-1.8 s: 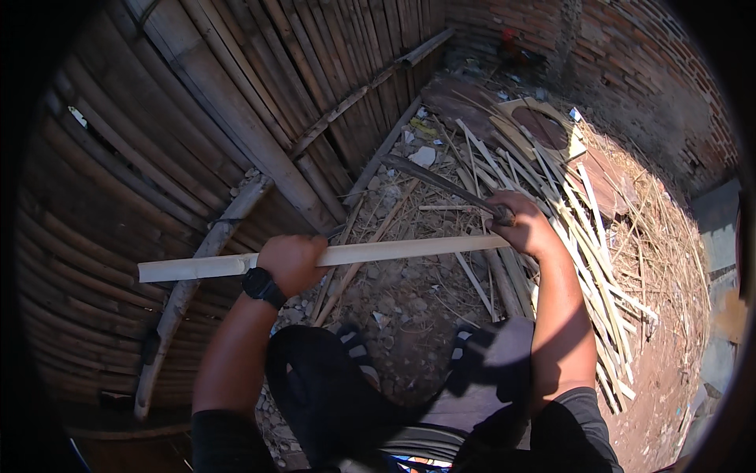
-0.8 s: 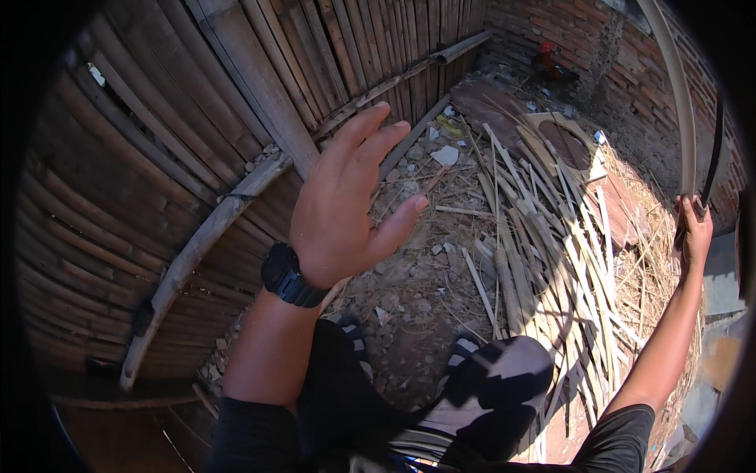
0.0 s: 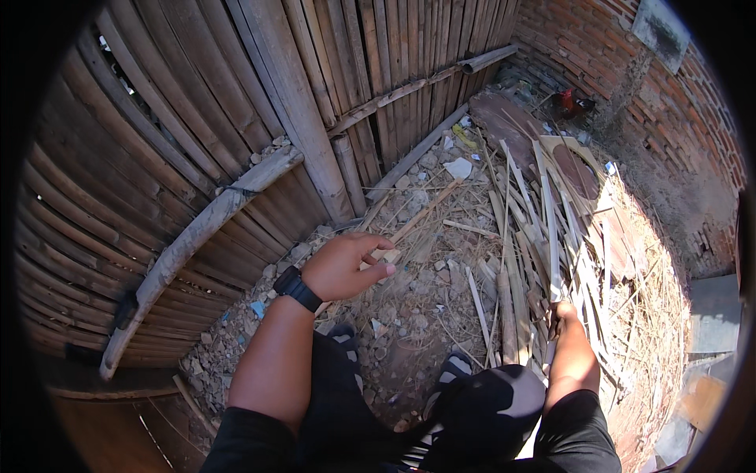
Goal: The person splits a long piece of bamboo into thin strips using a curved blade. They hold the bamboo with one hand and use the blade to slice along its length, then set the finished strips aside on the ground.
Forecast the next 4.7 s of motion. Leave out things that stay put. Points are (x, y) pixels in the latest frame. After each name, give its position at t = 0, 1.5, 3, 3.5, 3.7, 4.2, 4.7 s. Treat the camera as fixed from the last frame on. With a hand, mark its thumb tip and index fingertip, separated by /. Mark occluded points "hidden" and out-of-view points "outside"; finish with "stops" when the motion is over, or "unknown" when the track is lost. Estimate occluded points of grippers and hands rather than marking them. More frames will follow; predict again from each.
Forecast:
curved metal blade with handle: (558, 263) (599, 297) (411, 245) (478, 207) (558, 224) (537, 354) (538, 452)
thin pale bamboo strip: (552, 231) (469, 222) (395, 241) (390, 209) (335, 199) (325, 287) (334, 278)
left hand: (388, 271)/(385, 247) (398, 263)/(417, 201) (339, 274)/(330, 264) (323, 265)/(312, 258) (256, 276)/(247, 271) (241, 398)/(233, 380) (201, 332)/(208, 324)
right hand: (545, 301)/(546, 300) (594, 330)/(604, 321) (464, 278)/(474, 254) (489, 267)/(497, 251) (529, 261)/(534, 268) (523, 387)/(533, 388) (510, 466)/(511, 471)

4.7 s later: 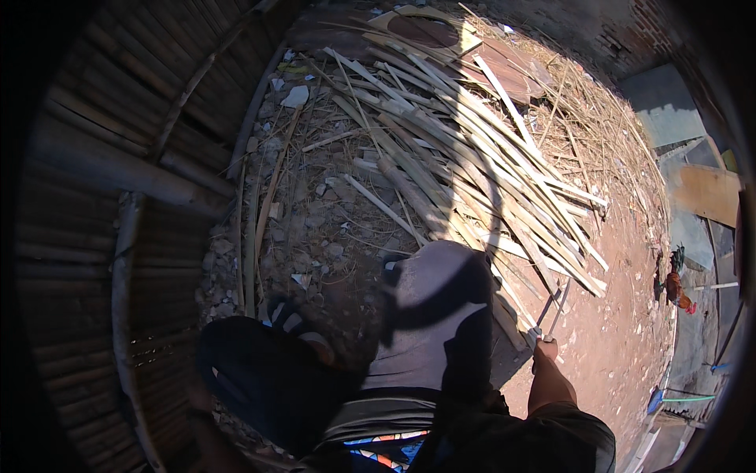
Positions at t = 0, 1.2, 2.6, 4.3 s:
curved metal blade with handle: (558, 310) (489, 228) (559, 165) hidden
wide tan bamboo slat: hidden (509, 246) (550, 193) (133, 161)
left hand: (195, 370)/(197, 360) (179, 367)/(182, 362) (156, 294)/(152, 276) (165, 162)/(163, 155)
right hand: (537, 336)/(542, 341) (507, 262)/(513, 254) (606, 221)/(603, 208) unknown

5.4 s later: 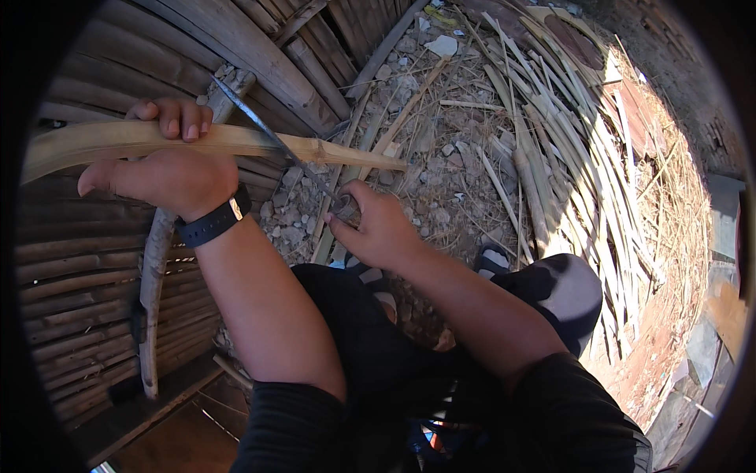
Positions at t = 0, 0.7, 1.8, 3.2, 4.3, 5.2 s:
curved metal blade with handle: (281, 144) (365, 169) (388, 191) (324, 170) (312, 153) (344, 164)
wide tan bamboo slat: (219, 140) (227, 155) (206, 173) (217, 165) (213, 155) (220, 164)
left hand: (82, 193)/(155, 117) (82, 208)/(143, 140) (66, 226)/(123, 157) (79, 200)/(136, 144) (80, 204)/(154, 137) (73, 214)/(147, 157)
right hand: (337, 219)/(351, 196) (375, 228)/(385, 213) (392, 239)/(406, 230) (353, 241)/(360, 229) (352, 233)/(350, 213) (362, 238)/(364, 226)

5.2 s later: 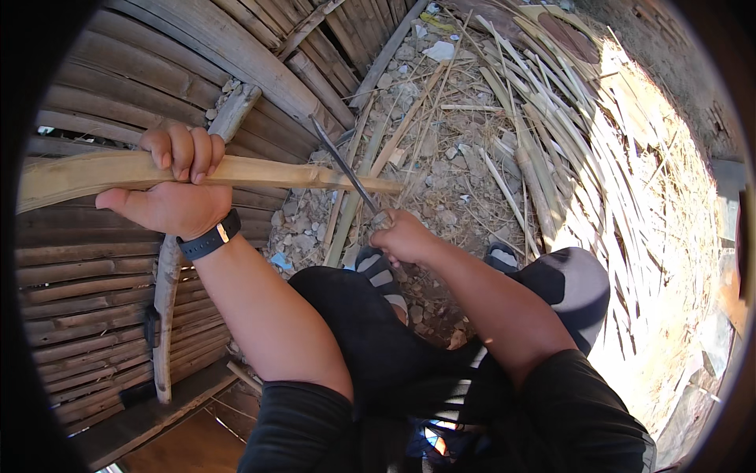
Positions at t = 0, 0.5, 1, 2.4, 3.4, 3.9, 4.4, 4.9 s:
curved metal blade with handle: (347, 170) (334, 165) (335, 159) (385, 172) (384, 174) (374, 165) (385, 176) (326, 178)
wide tan bamboo slat: (230, 170) (237, 165) (248, 158) (252, 150) (241, 151) (243, 149) (245, 147) (234, 158)
left hand: (92, 216)/(163, 165) (89, 208)/(162, 161) (88, 202)/(164, 152) (88, 198)/(167, 147) (90, 176)/(154, 145) unknown
right hand: (368, 240)/(370, 229) (367, 241)/(369, 228) (370, 235)/(371, 224) (393, 234)/(401, 226) (397, 235)/(402, 231) (391, 230)/(397, 220) (389, 237)/(393, 234) (362, 246)/(362, 230)

